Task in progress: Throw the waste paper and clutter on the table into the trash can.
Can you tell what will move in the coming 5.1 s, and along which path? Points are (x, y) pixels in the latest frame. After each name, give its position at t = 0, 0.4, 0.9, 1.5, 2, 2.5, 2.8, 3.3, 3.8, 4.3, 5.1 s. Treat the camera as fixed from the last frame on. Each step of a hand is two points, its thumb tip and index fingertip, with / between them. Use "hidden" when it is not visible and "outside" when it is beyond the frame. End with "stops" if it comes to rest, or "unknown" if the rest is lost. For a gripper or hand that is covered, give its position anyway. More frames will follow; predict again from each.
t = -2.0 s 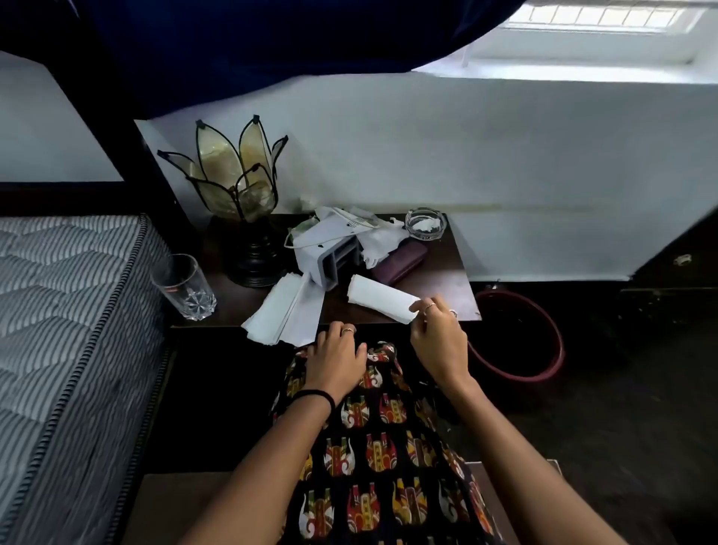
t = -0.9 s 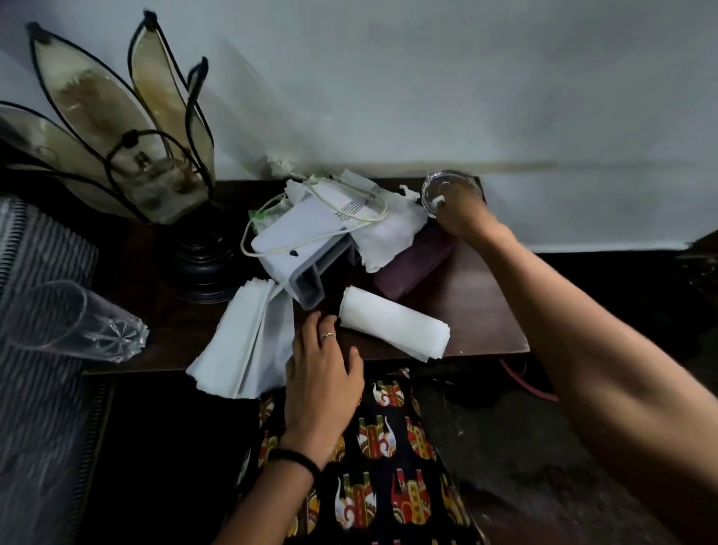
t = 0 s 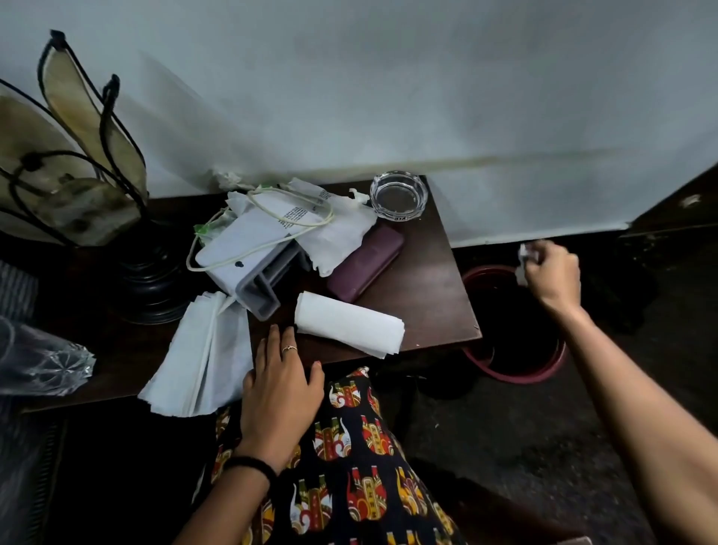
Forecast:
small crumpled white tissue: (524, 264) (511, 326) hidden hidden hidden hidden hidden hidden hidden hidden hidden
white printed paper wrapper: (325, 225) (325, 225) (325, 225) (322, 223) (298, 198) (413, 209) (539, 245) (508, 311) (485, 319) stops
crumpled white tissue ball: hidden hidden hidden hidden (332, 254) (332, 254) (332, 254) (332, 254) (332, 254) (328, 250) (498, 321)
right hand: (525, 252)/(526, 250) (518, 320)/(522, 312) (441, 237)/(436, 228) (318, 263)/(332, 206) (351, 195)/(337, 191) (482, 190)/(463, 181) (596, 252)/(597, 233) (521, 314)/(554, 310) (374, 236)/(382, 214) (345, 246)/(334, 239) (495, 308)/(495, 307)

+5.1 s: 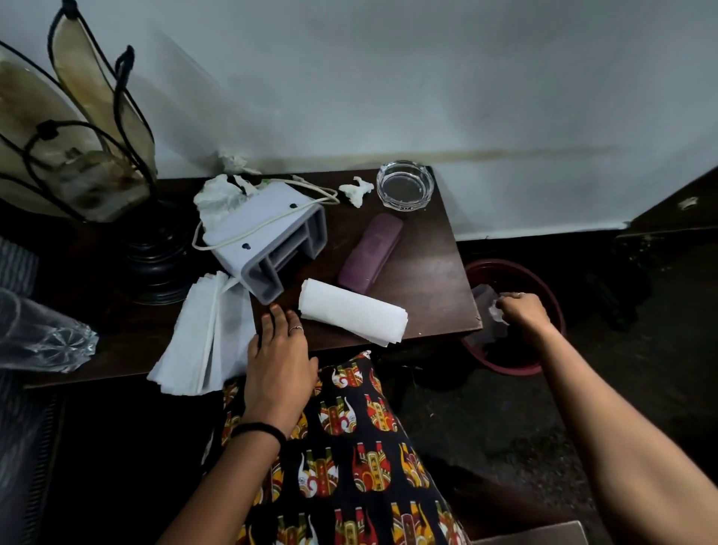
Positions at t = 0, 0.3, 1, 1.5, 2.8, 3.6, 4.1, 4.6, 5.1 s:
twisted white tissue scrap: (357, 191) (357, 191) (342, 189) (354, 186) hidden hidden hidden hidden hidden
white and green wrapper: (221, 198) (221, 198) (221, 198) (221, 198) (221, 198) (213, 202) (213, 181) (249, 113) (529, 174)
left hand: (316, 346)/(288, 300) (312, 346)/(283, 300) (312, 344)/(286, 300) (309, 341)/(285, 298) (314, 344)/(286, 299) (301, 340)/(285, 298) (295, 341)/(284, 297) (300, 343)/(284, 301) (308, 347)/(289, 300)
right hand: (495, 300)/(494, 300) (494, 276)/(495, 269) (354, 203)/(339, 188) (363, 191)/(350, 189) (503, 249)/(501, 240) (220, 189)/(206, 159) (211, 156)/(227, 163) (292, 64)/(284, 66) (573, 184)/(565, 171)

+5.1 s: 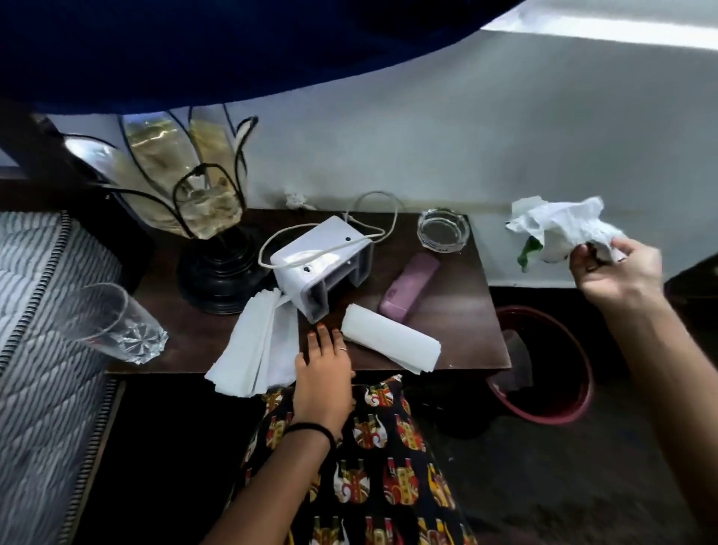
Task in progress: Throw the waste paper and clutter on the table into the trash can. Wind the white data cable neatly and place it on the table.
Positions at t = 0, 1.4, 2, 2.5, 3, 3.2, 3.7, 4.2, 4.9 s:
white and green wrapper: (561, 228) (513, 369) stops
small crumpled white paper wad: (296, 200) (296, 200) (296, 200) (311, 189) (332, 174) (343, 166) (569, 297) (523, 368) hidden
right hand: (602, 240)/(594, 228) (493, 237)/(489, 230) unknown

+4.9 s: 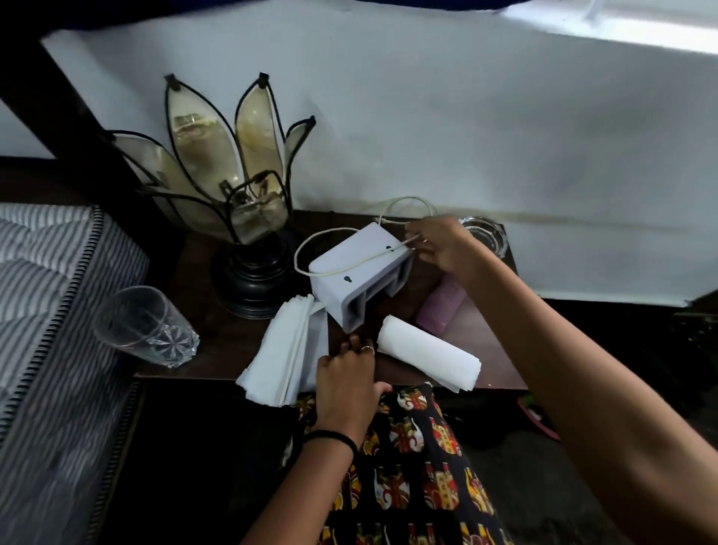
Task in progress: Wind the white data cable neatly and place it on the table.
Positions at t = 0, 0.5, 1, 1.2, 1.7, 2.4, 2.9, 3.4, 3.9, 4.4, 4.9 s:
white data cable: (368, 257) (343, 211) (429, 71) outside hidden hidden hidden hidden hidden hidden hidden
left hand: (392, 374)/(370, 340) (386, 377)/(368, 332) (384, 360)/(368, 327) (394, 354)/(373, 323) unknown
right hand: (404, 229)/(403, 231) (422, 105)/(398, 84) outside unknown

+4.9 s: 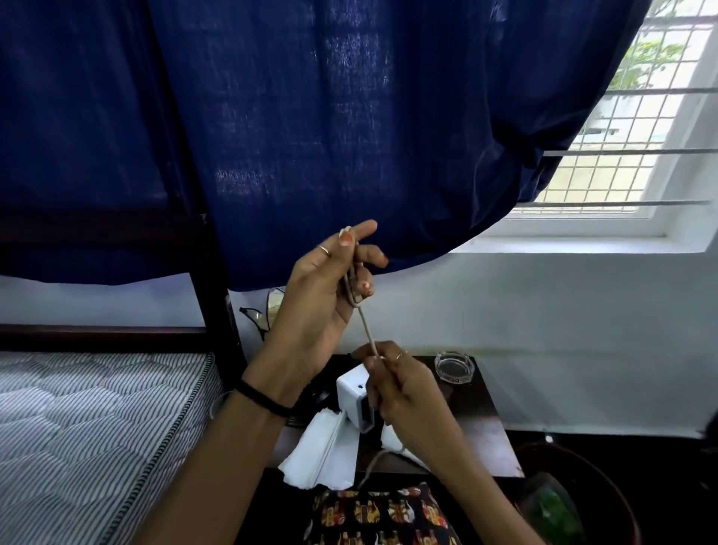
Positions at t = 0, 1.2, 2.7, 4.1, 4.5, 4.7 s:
white data cable: (359, 303) (420, 365) (447, 384) (437, 394) stops
left hand: (352, 235)/(379, 223) (409, 323)/(448, 363) (431, 358)/(431, 433) (440, 374)/(442, 416) (441, 354)/(439, 419) (430, 340)/(437, 413)
right hand: (368, 356)/(353, 363) (426, 336)/(413, 337) (414, 388)/(426, 386) (424, 414)/(423, 414) (449, 369)/(440, 373) (457, 352)/(435, 364)

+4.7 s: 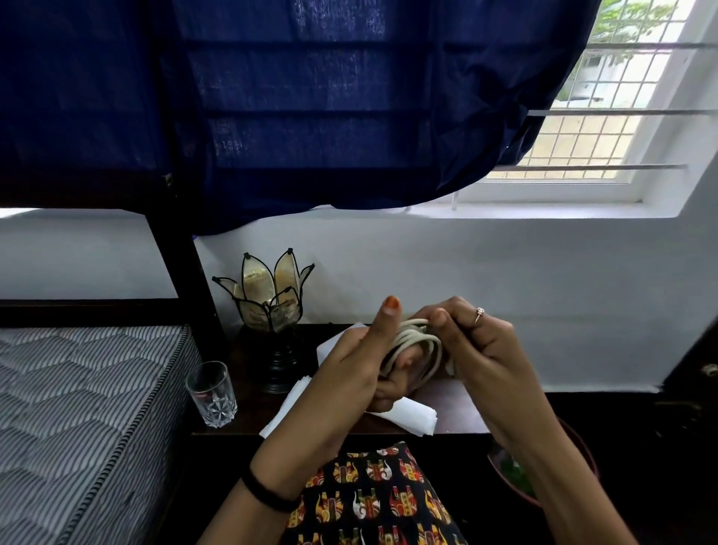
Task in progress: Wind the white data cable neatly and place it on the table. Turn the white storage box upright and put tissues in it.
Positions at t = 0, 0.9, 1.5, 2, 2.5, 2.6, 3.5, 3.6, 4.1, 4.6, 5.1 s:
white data cable: (411, 351) (392, 370) (397, 379) (387, 388) (421, 399) (427, 398) (450, 392) (451, 392) (449, 386) stops
white plastic storage box: (338, 347) (338, 347) (338, 347) (338, 347) (338, 347) (338, 347) (338, 347) (338, 347) (338, 347) (338, 347) (354, 339)
left hand: (400, 298)/(407, 372) (367, 311)/(375, 362) (381, 354)/(402, 364) (372, 363)/(388, 375) (405, 376)/(415, 395) (409, 378)/(422, 391) (441, 390)/(435, 379) (440, 389)/(436, 380) (430, 384)/(427, 371) (360, 382)/(334, 362) (351, 361)/(333, 339)
right hand: (430, 312)/(407, 325) (418, 343)/(387, 360) (408, 372)/(402, 369) (406, 384)/(394, 386) (435, 402)/(430, 381) (444, 397)/(442, 381) (463, 384)/(461, 377) (464, 385)/(463, 379) (458, 381)/(465, 373) (395, 360)/(395, 339) (394, 350)/(385, 344)

